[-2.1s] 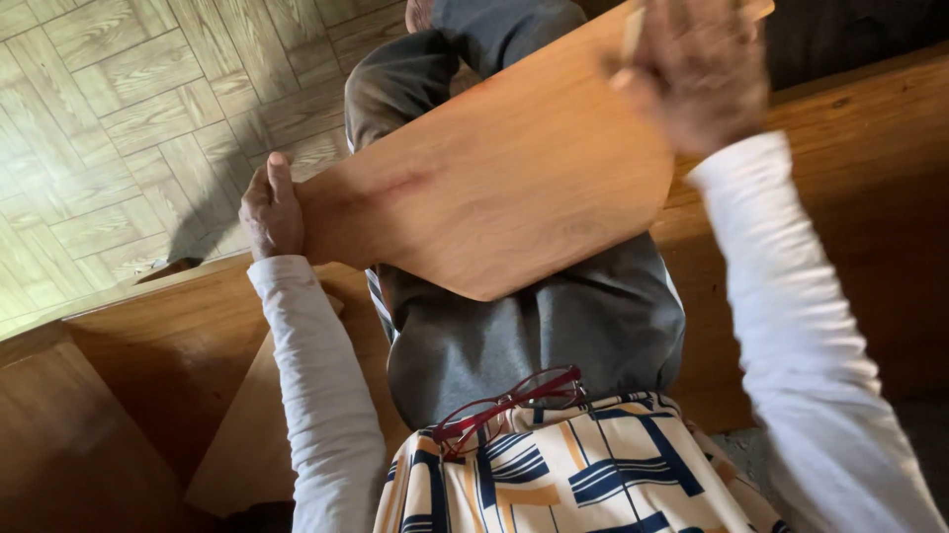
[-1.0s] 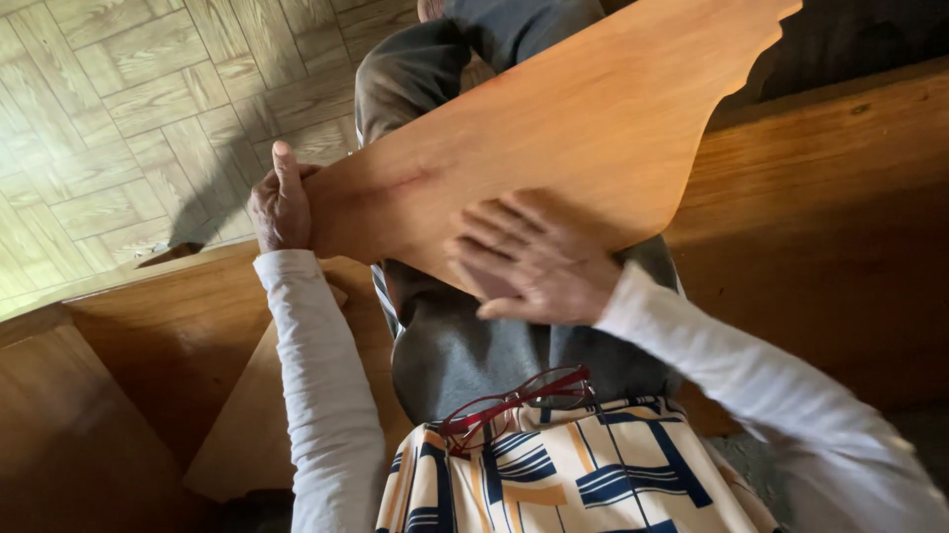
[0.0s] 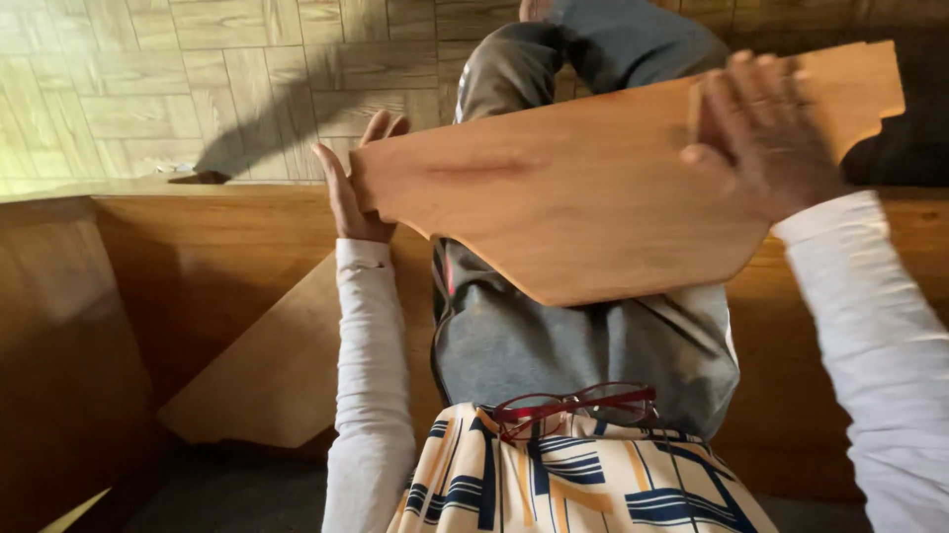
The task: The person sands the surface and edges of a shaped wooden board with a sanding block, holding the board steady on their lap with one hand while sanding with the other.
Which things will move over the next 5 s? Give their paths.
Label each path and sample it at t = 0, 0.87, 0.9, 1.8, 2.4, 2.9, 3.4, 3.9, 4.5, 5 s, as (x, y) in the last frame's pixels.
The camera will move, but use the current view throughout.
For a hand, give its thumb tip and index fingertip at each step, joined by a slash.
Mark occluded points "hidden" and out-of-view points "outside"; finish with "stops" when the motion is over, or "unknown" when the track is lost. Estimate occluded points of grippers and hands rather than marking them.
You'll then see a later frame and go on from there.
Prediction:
shaped wooden board with a red streak: (615, 185) (633, 174) (636, 174) (605, 163) (630, 166) (610, 166) (609, 170) (629, 162) (618, 160) (632, 168)
sanding block: (724, 116) (385, 193) (389, 196) (387, 190) (497, 262) (524, 265) (369, 190) (536, 242) (545, 235) (413, 172)
left hand: (315, 145)/(384, 112) (308, 160)/(384, 109) (309, 161)/(385, 110) (295, 168)/(362, 112) (321, 145)/(380, 110) (304, 154)/(366, 104) (298, 156)/(349, 105) (381, 135)/(364, 103) (312, 118)/(356, 88) (371, 130)/(367, 89)
right hand: (690, 161)/(714, 77) (376, 236)/(343, 166) (383, 240)/(350, 170) (381, 237)/(349, 162) (486, 310)/(455, 232) (504, 316)/(482, 235) (358, 240)/(332, 159) (514, 294)/(507, 212) (521, 284)/(518, 203) (384, 212)/(386, 140)

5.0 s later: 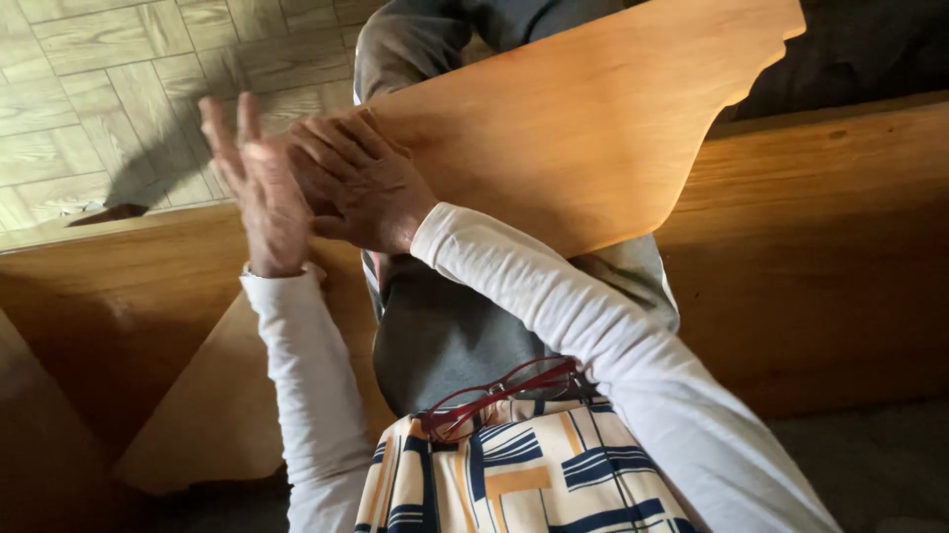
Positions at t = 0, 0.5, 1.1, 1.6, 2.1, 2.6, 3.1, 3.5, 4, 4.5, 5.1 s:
shaped wooden board with a red streak: (556, 141) (540, 151) (551, 143) (537, 151) (531, 151) (536, 152) (533, 156) (533, 151) (531, 148) (530, 149) (540, 148)
sanding block: (326, 178) (672, 35) (481, 123) (617, 41) (707, 33) (521, 72) (766, 43) (543, 214) (636, 158) (691, 59) (660, 126)
left hand: (260, 141)/(251, 95) (402, 142)/(349, 93) (357, 127)/(334, 83) (312, 116)/(293, 83) (305, 115)/(293, 93) (308, 120)/(307, 123) (311, 115)/(308, 132) (311, 109)/(302, 119) (312, 108)/(307, 133) (304, 110)/(300, 120) (311, 108)/(311, 134)
right hand: (303, 225)/(288, 148) (632, 59)/outside (461, 145)/(460, 97) (585, 67)/(605, 30) (790, 42)/outside (486, 104)/(495, 50) (746, 33)/(765, 14) (511, 260)/(501, 203) (602, 194)/(610, 139) (650, 70)/(679, 12) (625, 168)/(638, 117)

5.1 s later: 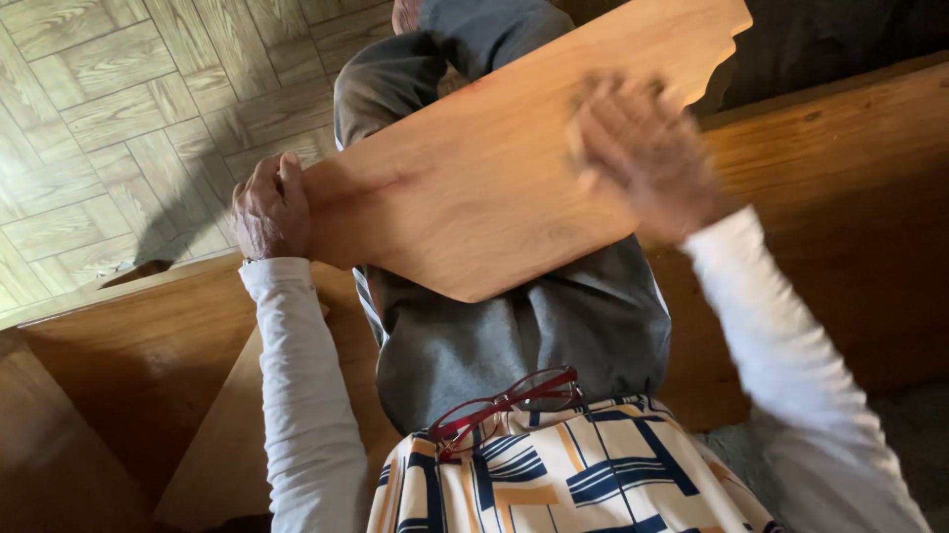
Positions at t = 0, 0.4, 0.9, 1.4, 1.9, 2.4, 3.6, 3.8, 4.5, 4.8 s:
sanding block: (608, 133) outside (396, 179) outside (414, 192) (612, 24) (356, 171) (292, 236) (669, 23) (663, 70)
left hand: (288, 159)/(292, 181) (288, 164)/(291, 175) (285, 161)/(285, 186) (292, 162)/(291, 171) (289, 164)/(287, 173) (289, 166)/(293, 174) (164, 199)/(214, 164) (171, 196)/(214, 163) (207, 178)/(254, 162) (201, 174)/(243, 158)
right hand: (584, 176)/(585, 128) (628, 20)/outside (377, 217)/(355, 156) (654, 14)/outside (387, 236)/(371, 175) (581, 30)/(600, 38) (337, 215)/(318, 156) (286, 286)/(251, 233) (638, 52)/(652, 0) (633, 100)/(663, 33)

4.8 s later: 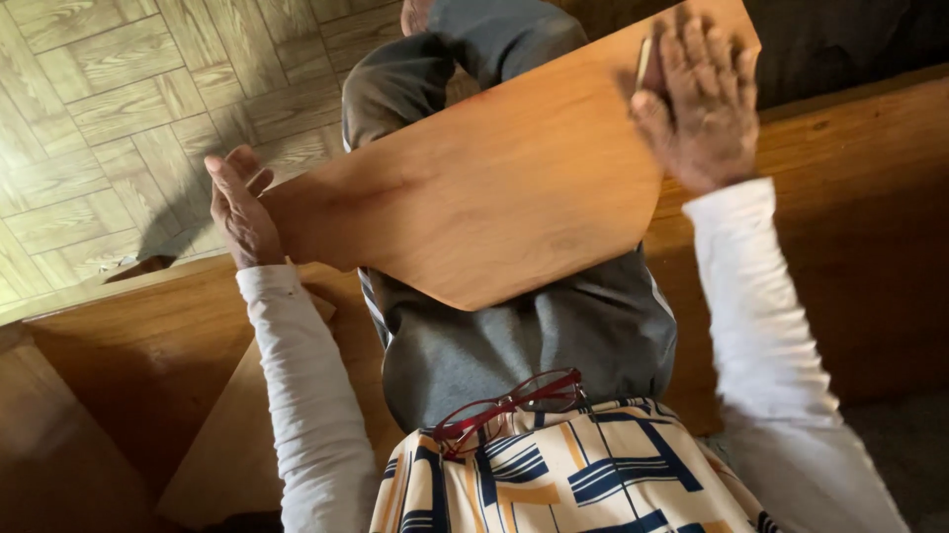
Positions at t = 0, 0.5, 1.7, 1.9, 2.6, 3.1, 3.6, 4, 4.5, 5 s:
sanding block: (670, 71) (672, 17) (636, 27) (548, 82) (273, 220) (484, 114) (675, 27) (524, 137) (726, 33) (523, 128)
left hand: (208, 165)/(249, 150) (198, 170)/(249, 147) (180, 199)/(241, 156) (176, 211)/(243, 157) (168, 235)/(229, 171) (274, 188)/(263, 171) (264, 169)/(249, 157) (270, 142)/(259, 133) (240, 138)/(261, 125) (167, 192)/(246, 141)
right hand: (639, 100)/(671, 33) (630, 18)/outside (613, 63)/outside (530, 110)/(528, 46) (260, 266)/(227, 210) (465, 150)/(455, 98) (646, 53)/outside (499, 171)/(507, 102) (698, 57)/outside (511, 167)/(494, 103)

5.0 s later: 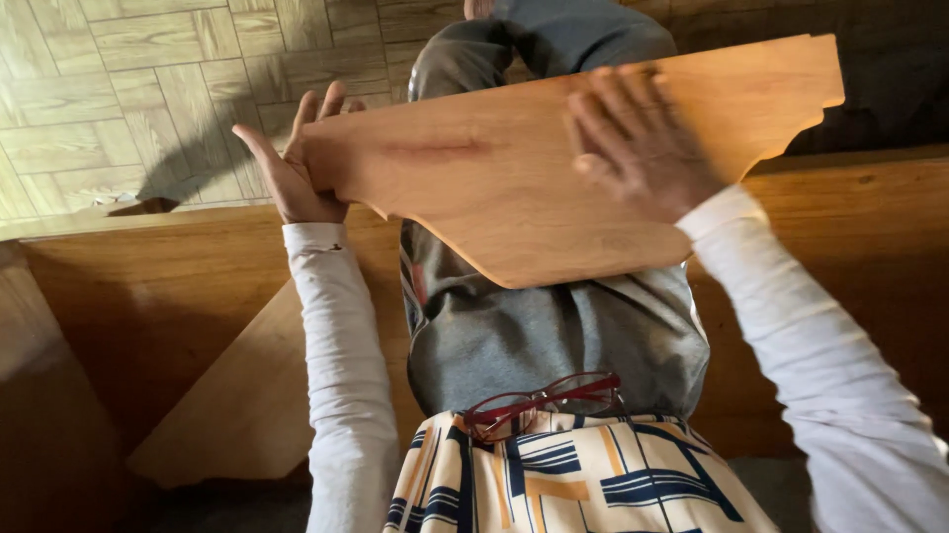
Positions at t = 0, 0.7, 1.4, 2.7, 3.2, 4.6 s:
shaped wooden board with a red streak: (571, 170) (571, 174) (597, 161) (567, 165) (584, 167) (578, 174)
sanding block: (602, 130) (321, 181) (563, 251) (361, 191) (334, 178) (614, 129)
left hand: (237, 132)/(313, 95) (236, 167)/(319, 108) (316, 124)/(334, 109) (249, 160)/(320, 100) (282, 153)/(328, 110) (263, 150)/(332, 116)
right hand: (582, 167)/(578, 101) (308, 214)/(274, 161) (543, 285)/(526, 222) (350, 225)/(315, 167) (311, 213)/(299, 153) (593, 165)/(589, 96)

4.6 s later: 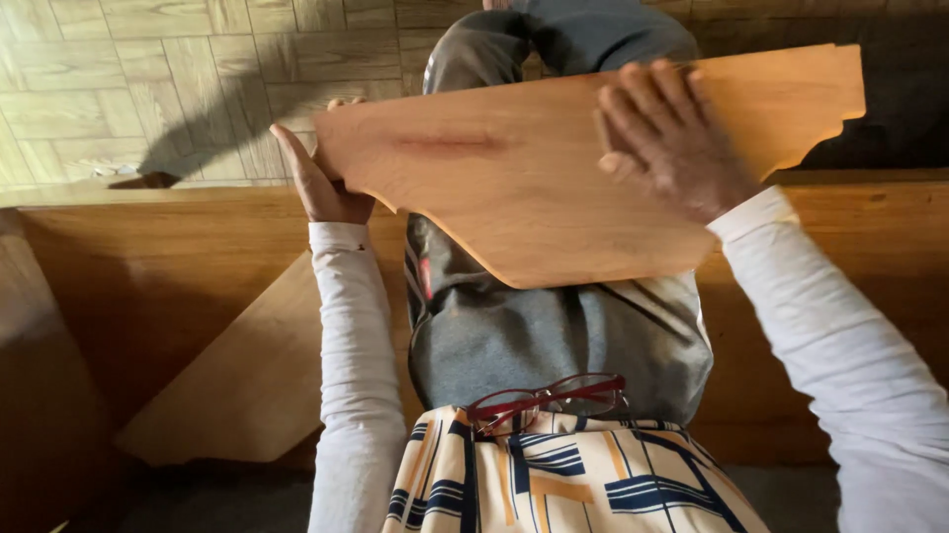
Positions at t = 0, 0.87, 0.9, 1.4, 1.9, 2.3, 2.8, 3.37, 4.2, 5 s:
shaped wooden board with a red streak: (590, 175) (586, 166) (587, 166) (592, 172) (589, 163) (584, 160) (583, 165) (582, 156) (589, 160) (596, 160)
sanding block: (630, 130) (322, 155) (316, 151) (328, 111) (524, 62) (704, 48) (810, 113) (806, 77) (576, 105) (324, 126)
left hand: (272, 131)/(343, 99) (249, 145)/(328, 98) (249, 147)/(327, 98) (293, 127)/(312, 78) (340, 132)/(320, 124) (363, 101)/(361, 70) (368, 73)/(362, 75) (364, 77)/(361, 88) (275, 73)/(333, 58) (238, 119)/(317, 80)
right hand: (607, 166)/(608, 95) (310, 191)/(280, 125) (301, 185)/(275, 119) (298, 123)/(304, 68) (491, 76)/(510, 26) (671, 60)/(696, 15) (779, 121)/(830, 75) (777, 86)/(829, 39) (545, 125)/(562, 60) (302, 164)/(285, 91)

